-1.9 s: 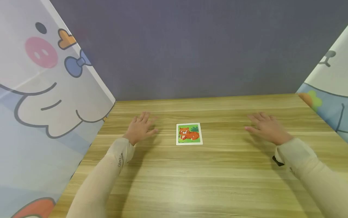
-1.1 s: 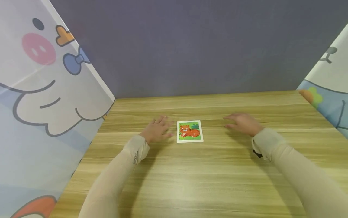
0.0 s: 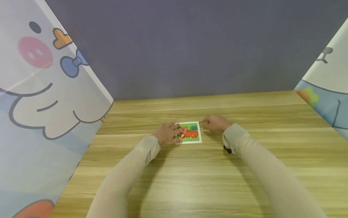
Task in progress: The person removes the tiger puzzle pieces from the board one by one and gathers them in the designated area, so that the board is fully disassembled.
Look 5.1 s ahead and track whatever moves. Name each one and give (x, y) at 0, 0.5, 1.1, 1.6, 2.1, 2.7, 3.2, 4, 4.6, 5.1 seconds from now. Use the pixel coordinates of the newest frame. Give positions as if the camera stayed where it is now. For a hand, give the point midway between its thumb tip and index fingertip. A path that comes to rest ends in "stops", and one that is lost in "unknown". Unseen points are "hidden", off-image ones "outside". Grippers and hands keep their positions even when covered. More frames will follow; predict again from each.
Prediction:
right hand: (203, 126) (198, 127) stops

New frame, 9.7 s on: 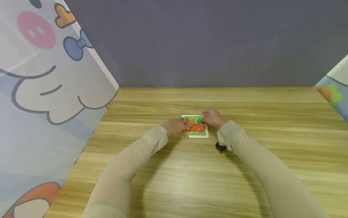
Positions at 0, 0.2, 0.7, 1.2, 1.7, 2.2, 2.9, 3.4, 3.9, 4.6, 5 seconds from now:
green puzzle piece with teal leaves: (200, 119) (200, 119) (201, 119) (201, 119) (200, 118) (201, 118) (210, 116) (218, 116) (234, 116) (250, 118) (255, 119)
right hand: (202, 117) (202, 117) (202, 118) (203, 117) (202, 117) (202, 117) (212, 115) (221, 114) (237, 114) (258, 115) (260, 118)

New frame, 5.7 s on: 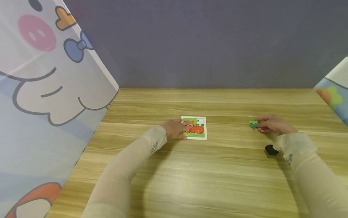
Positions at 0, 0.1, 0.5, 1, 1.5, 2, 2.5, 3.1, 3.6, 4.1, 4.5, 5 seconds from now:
right hand: (261, 121) (261, 122) (263, 120) (244, 116) (224, 119) (209, 122) (204, 127) (203, 129) (203, 128) (204, 125) stops

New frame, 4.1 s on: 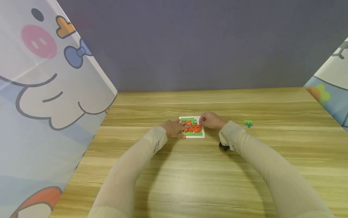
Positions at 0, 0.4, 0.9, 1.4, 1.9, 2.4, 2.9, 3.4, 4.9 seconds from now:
orange puzzle piece with tiger stripes: (197, 127) (197, 127) (198, 126) (198, 126) (197, 126) (198, 126) (199, 125) (206, 124) (241, 125)
right hand: (201, 125) (202, 125) (202, 124) (202, 124) (201, 125) (202, 125) (203, 123) (210, 123) (246, 122)

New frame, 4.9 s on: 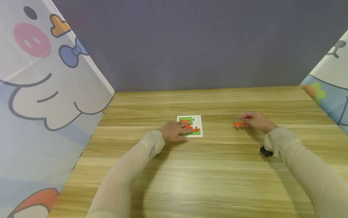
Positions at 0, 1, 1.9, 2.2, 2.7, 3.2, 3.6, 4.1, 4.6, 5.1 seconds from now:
orange puzzle piece with tiger stripes: (239, 124) (255, 121) (260, 122) stops
left hand: (191, 137) (186, 128) stops
right hand: (243, 121) (262, 117) (267, 118) (267, 119) (265, 118) (242, 113) (226, 117) (216, 123) (206, 128) (200, 130)

